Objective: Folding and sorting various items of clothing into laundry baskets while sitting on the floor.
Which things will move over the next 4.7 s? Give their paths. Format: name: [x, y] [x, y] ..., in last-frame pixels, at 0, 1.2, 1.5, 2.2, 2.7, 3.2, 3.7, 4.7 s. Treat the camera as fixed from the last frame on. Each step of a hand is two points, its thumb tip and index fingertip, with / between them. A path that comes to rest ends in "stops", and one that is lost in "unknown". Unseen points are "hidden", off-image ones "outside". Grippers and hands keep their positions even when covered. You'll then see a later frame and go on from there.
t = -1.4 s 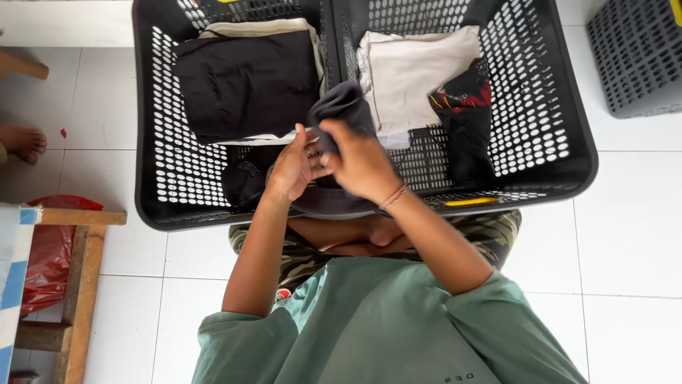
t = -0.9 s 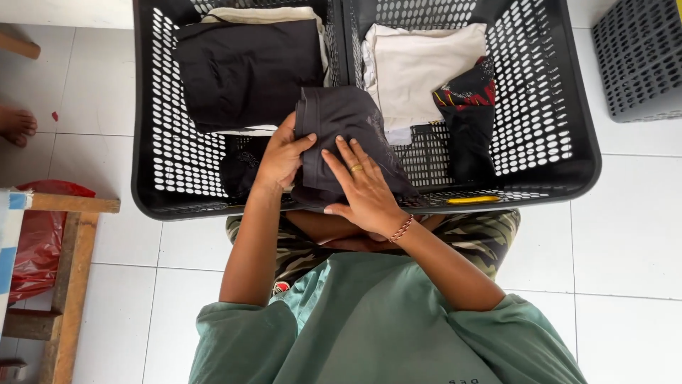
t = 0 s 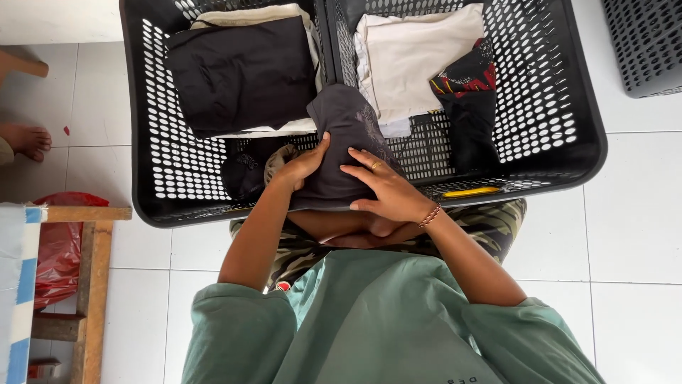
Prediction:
dark T-shirt with purple print: [343, 147] [325, 181] [334, 182] [364, 179] [364, 172] [364, 167] [372, 165] [341, 171]
left hand: [327, 129]/[319, 145] [263, 183]/[264, 171] [268, 205]/[242, 185] [405, 116]/[401, 119] [404, 96]/[401, 101] [402, 90]/[398, 96] [399, 79]/[397, 86] [309, 158]/[296, 179]
right hand: [349, 206]/[342, 169] [400, 183]/[406, 145] [398, 215]/[406, 172] [408, 229]/[427, 188] [410, 214]/[408, 190] [414, 208]/[415, 187] [447, 211]/[441, 202] [383, 169]/[401, 148]

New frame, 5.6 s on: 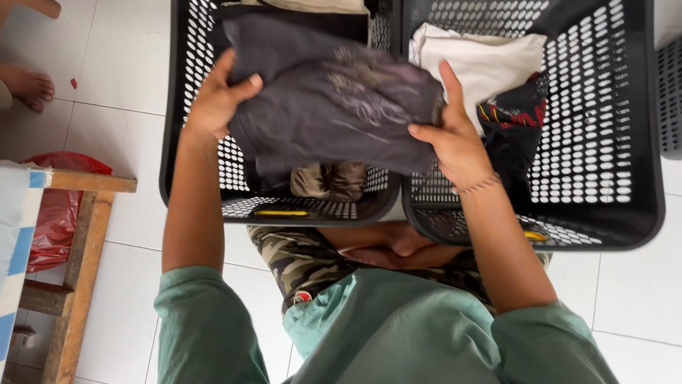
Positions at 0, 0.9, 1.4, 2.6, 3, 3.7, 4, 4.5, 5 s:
dark T-shirt with purple print: [330, 101] [289, 56] [284, 56] [284, 62] stops
black T-shirt with red and yellow lettering: [514, 130] [514, 130] [514, 130] [514, 130] [515, 130] [439, 135] [438, 142] [424, 170] [443, 163]
left hand: [260, 84]/[251, 48] [280, 47]/[260, 24] [345, 10]/[347, 9] [373, 93]/[369, 74] [428, 165]/[425, 127] [415, 182]/[418, 146] [448, 197]/[433, 155] [415, 151]/[420, 163] [433, 163]/[424, 151]
right hand: [415, 140]/[437, 63] [341, 99]/[343, 57] [342, 116]/[343, 85] [484, 73]/[492, 58] [492, 182]/[499, 176] [496, 125]/[493, 114] [478, 147]/[476, 125] [433, 187]/[454, 136] [494, 143]/[484, 142]

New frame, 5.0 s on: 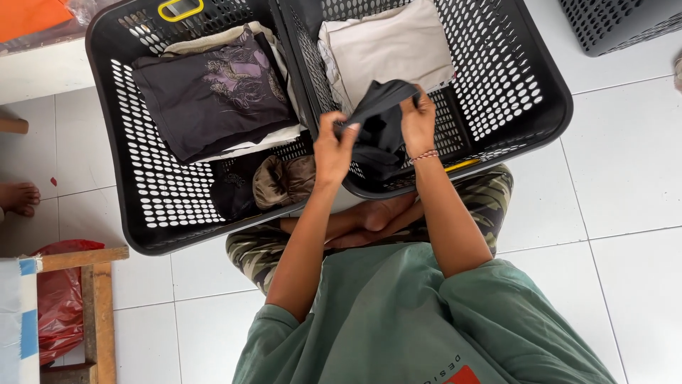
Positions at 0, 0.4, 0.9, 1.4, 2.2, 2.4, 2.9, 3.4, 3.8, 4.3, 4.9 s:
black T-shirt with red and yellow lettering: [378, 126] [369, 112] [339, 121] [359, 123] [369, 112] [356, 115] [275, 99] [318, 112] [322, 108] [318, 112] [323, 130]
left hand: [355, 126]/[344, 119] [370, 135]/[356, 131] [306, 123]/[306, 109] [310, 122]/[310, 107] [379, 139]/[359, 96] [335, 113]/[336, 96] [168, 100]/[166, 101] [250, 150]/[242, 130] [347, 134]/[337, 125] [314, 163]/[314, 142] [295, 186]/[286, 181]
right hand: [403, 89]/[393, 91] [388, 95]/[383, 80] [379, 117]/[380, 113] [408, 93]/[424, 83] [360, 120]/[362, 111] [358, 116]/[364, 107] [370, 143]/[370, 133] [371, 113]/[369, 110] [364, 123]/[365, 118] [383, 130]/[384, 120] [429, 119]/[427, 115]

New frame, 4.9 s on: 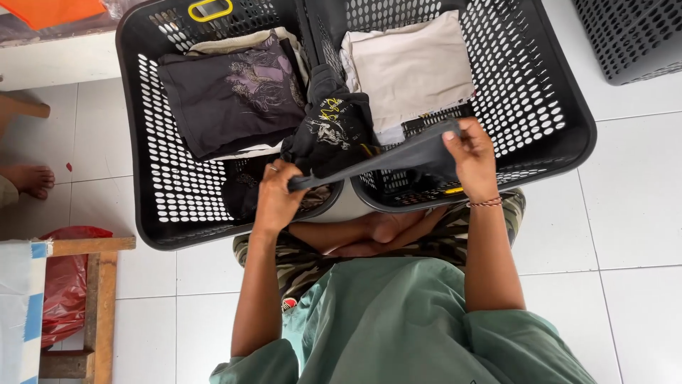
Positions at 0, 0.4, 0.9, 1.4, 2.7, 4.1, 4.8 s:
black T-shirt with red and yellow lettering: [341, 137] [357, 151] [369, 168] [349, 133] [295, 97] [252, 206] [379, 82]
left hand: [310, 188]/[302, 183] [333, 198]/[329, 193] [335, 117]/[322, 94] [263, 51]/[258, 51] [351, 202]/[335, 200] [166, 245]/[193, 215] [259, 150]/[258, 138]
right hand: [447, 133]/[445, 129] [515, 146]/[521, 143] [481, 196]/[482, 187] [451, 207]/[452, 198] [314, 179]/[317, 171] [290, 154]/[304, 147] [547, 15]/outside

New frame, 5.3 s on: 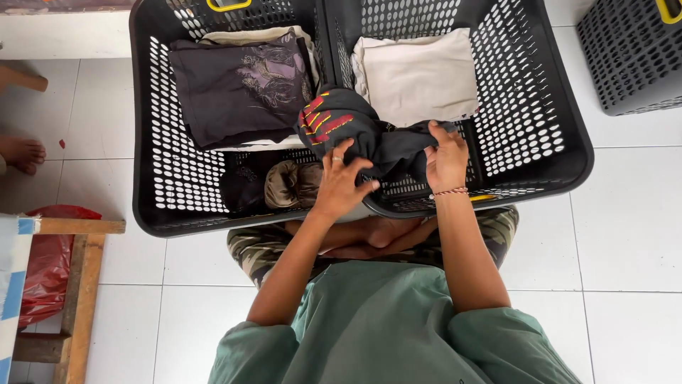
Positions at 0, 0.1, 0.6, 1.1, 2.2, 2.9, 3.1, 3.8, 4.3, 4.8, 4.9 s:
black T-shirt with red and yellow lettering: [362, 133] [363, 134] [335, 143] [324, 157] [407, 176] [437, 182] [436, 192] [451, 188] [444, 192] [452, 189] [460, 176]
left hand: [377, 184]/[369, 167] [365, 170]/[360, 144] [282, 132]/[277, 125] [281, 211]/[280, 180] [340, 124]/[335, 98] [301, 164]/[300, 154] [289, 194]/[292, 180] [323, 197]/[325, 186] [328, 187]/[320, 191] [392, 163]/[393, 157] [381, 143]/[380, 137]
right hand: [432, 126]/[441, 127] [445, 121]/[443, 119] [382, 178]/[386, 168] [367, 179]/[363, 141] [510, 170]/[515, 164] [562, 164]/[573, 159] [581, 203]/[595, 200] [584, 178]/[605, 173] [583, 180]/[608, 144] [573, 167]/[590, 160] [582, 160]/[607, 155]

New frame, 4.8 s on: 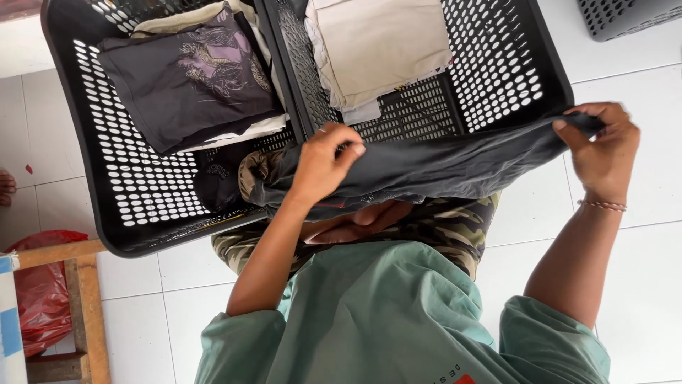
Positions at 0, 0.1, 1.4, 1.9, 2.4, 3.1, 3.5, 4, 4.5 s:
black T-shirt with red and yellow lettering: [426, 169] [433, 154] [427, 120] [420, 98] [418, 97] [417, 98] [396, 100] [387, 104] [384, 100]
left hand: [357, 151]/[357, 143] [341, 131]/[339, 124] [270, 91]/[260, 80] [236, 66]/[228, 49] [279, 159]/[265, 156] [233, 163]/[230, 161] [298, 190]/[294, 181] [273, 179]/[265, 165] [280, 169]/[278, 163]
right hand: [556, 125]/[574, 116] [566, 117]/[592, 109] unknown

